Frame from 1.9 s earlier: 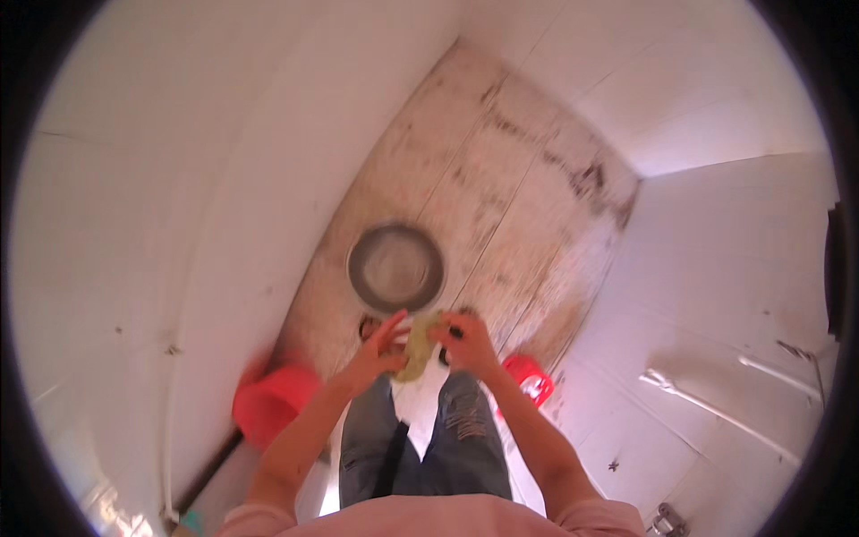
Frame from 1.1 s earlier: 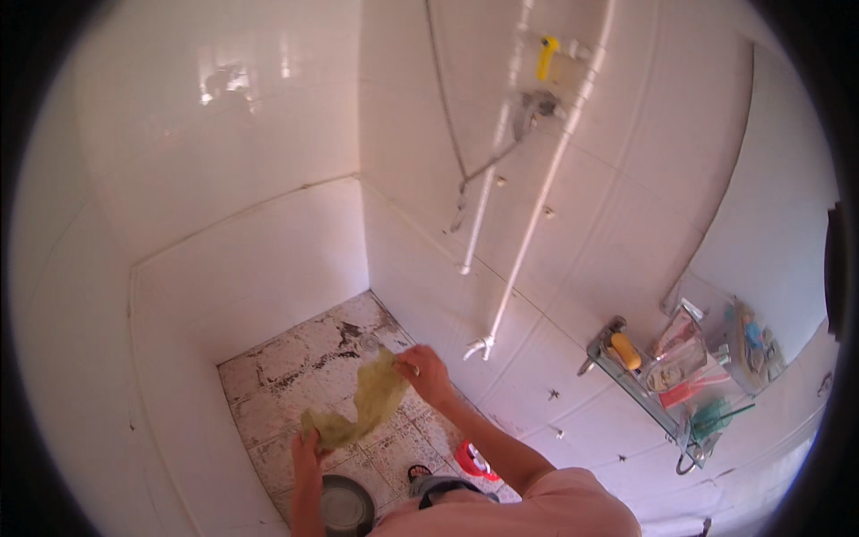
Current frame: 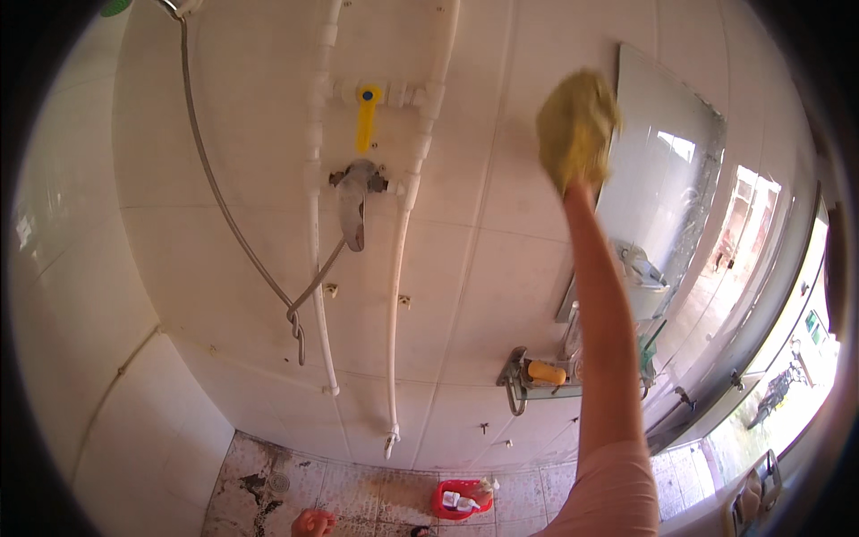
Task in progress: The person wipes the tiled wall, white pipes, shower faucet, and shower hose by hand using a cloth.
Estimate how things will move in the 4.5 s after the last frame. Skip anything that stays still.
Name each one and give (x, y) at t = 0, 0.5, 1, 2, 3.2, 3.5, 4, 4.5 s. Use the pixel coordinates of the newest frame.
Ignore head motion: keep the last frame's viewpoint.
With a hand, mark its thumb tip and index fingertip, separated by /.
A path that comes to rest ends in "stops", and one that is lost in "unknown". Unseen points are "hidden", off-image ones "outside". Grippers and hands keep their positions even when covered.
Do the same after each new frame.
yellow-green cloth: (578, 128) (440, 309) (484, 239) (571, 90) (616, 9) outside (461, 112) (443, 230)
left hand: (322, 514)/(328, 514) (327, 484)/(333, 487) (313, 467)/(318, 470) (327, 455)/(331, 454) (337, 439)/(343, 439) (350, 426)/(355, 426) (340, 443)/(346, 447) (292, 460)/(299, 466)
right hand: (542, 141)/(556, 117) (434, 306)/(436, 283) (523, 24)/(535, 1) (547, 96)/(552, 89) outside outside (454, 111)/(451, 83) (433, 228)/(439, 197)

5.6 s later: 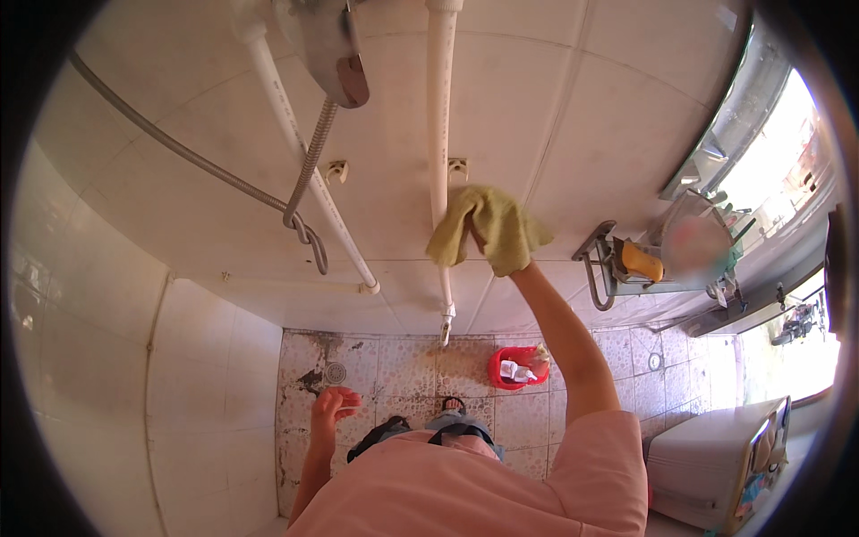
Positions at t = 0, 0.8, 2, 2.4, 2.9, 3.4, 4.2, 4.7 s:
yellow-green cloth: (487, 226) (503, 212) (505, 210) (502, 200) (503, 204) (594, 196) (626, 205) (687, 87)
left hand: (340, 393)/(350, 393) (319, 401)/(329, 403) unknown
right hand: (475, 212)/(474, 196) (480, 203)/(497, 175) (473, 209)/(503, 173) (470, 210)/(502, 176) (468, 213)/(502, 177) (558, 195)/(571, 189) (588, 172)/(597, 160) (629, 50)/(641, 43)

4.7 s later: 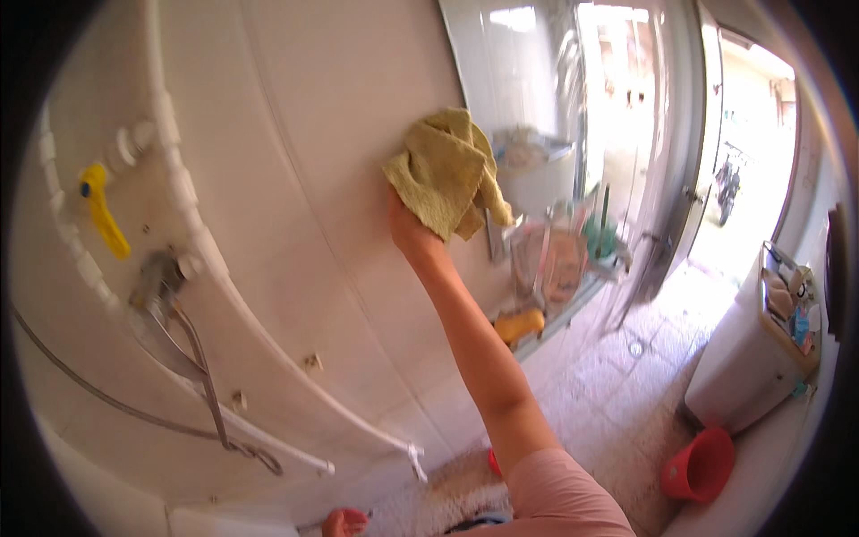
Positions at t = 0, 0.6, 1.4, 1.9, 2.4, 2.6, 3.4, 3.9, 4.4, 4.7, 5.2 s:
yellow-green cloth: (447, 172) (426, 181) (431, 237) (391, 342) (396, 106) (399, 320) (410, 414) (426, 433) (429, 412) (386, 357) (465, 411)
left hand: (340, 510)/(357, 513) (350, 509)/(368, 512) (348, 535)/(365, 535) (351, 532)/(370, 533) (357, 531)/(373, 531) outside outside outside outside outside outside
right hand: (383, 188)/(393, 170) (370, 173)/(383, 158) (391, 279)/(393, 249) (392, 356)/(387, 322) (296, 91)/(290, 48) (398, 330)/(392, 298) (401, 424)/(389, 422) (411, 441)/(404, 440) (427, 413)/(426, 397) (373, 369)/(383, 355) (456, 401)/(468, 398)

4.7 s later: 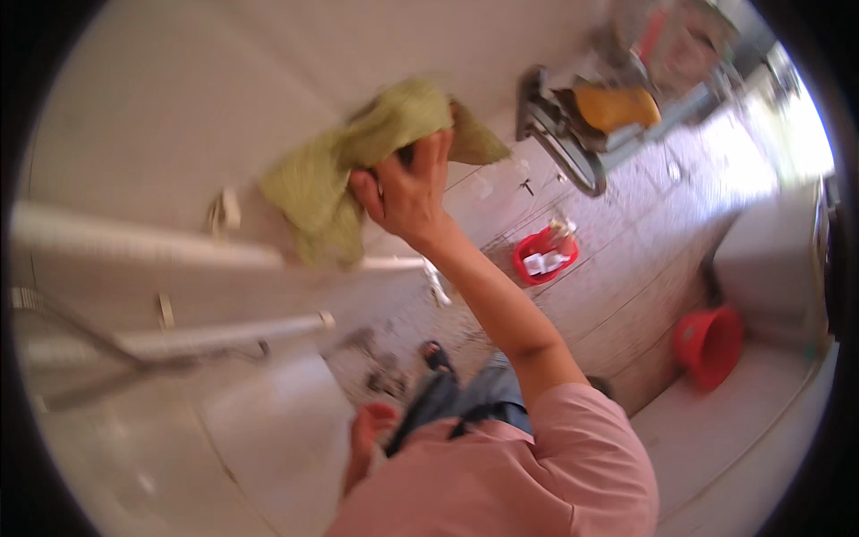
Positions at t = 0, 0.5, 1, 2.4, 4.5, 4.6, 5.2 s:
yellow-green cloth: (369, 154) (495, 214) (500, 180) (415, 210) (425, 277) (418, 280) (297, 273)
left hand: (359, 408)/(383, 409) (363, 394)/(377, 402) (381, 390)/(394, 397) (389, 393)/(402, 398) (386, 401)/(398, 405) (388, 401)/(399, 405) (363, 373)/(380, 376)
right hand: (348, 180)/(361, 151) (482, 198)/(498, 194) (513, 186)/(505, 160) (445, 197)/(418, 177) (413, 276)/(410, 271) (411, 275)/(408, 269) (262, 283)/(262, 266)

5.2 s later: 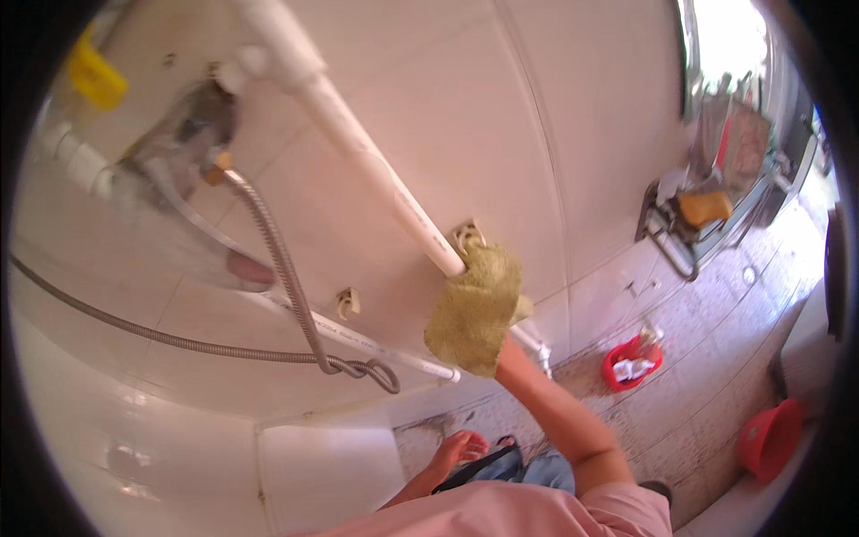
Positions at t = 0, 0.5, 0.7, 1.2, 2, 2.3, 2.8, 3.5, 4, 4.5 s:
yellow-green cloth: (475, 309) (531, 328) (532, 346) (562, 341) (440, 126) (390, 80) (381, 80) outside outside (382, 29)
left hand: (466, 432)/(480, 440) (453, 431)/(470, 433) (439, 441)/(455, 444) (438, 438)/(454, 440) (460, 418)/(476, 424) (451, 414)/(470, 420) (456, 414)/(474, 420) (469, 400)/(485, 408) (479, 402)/(495, 408) (472, 402)/(488, 408)
right hand: (442, 310)/(444, 297) (531, 322)/(524, 323) (523, 338)/(530, 333) (543, 332)/(547, 327) (385, 161)/(391, 139) (348, 108)/(351, 76) (323, 91)/(348, 61) outside outside (367, 18)/outside

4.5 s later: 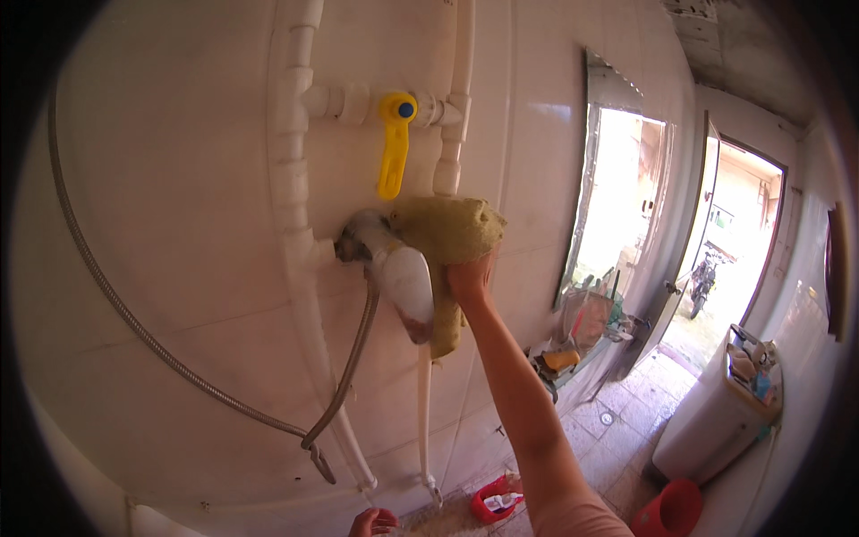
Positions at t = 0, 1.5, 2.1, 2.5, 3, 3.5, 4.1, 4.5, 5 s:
yellow-green cloth: (446, 239) (439, 130) (426, 126) (450, 139) (457, 110) (448, 215) (449, 302) (443, 322) (435, 301)
left hand: (378, 509)/(391, 515) (347, 512)/(367, 516) (350, 508)/(370, 515) (346, 509)/(367, 516) (351, 507)/(371, 515) (349, 520)/(369, 528) (361, 514)/(383, 525) (353, 517)/(376, 527) (355, 518)/(378, 529)
right hand: (445, 230)/(445, 217) (437, 130)/(435, 95) (421, 126)/(421, 89) (428, 133)/(440, 99) (438, 103)/(445, 73) (430, 220)/(443, 182) (427, 301)/(431, 275) (412, 316)/(419, 285) (404, 339)/(401, 316)

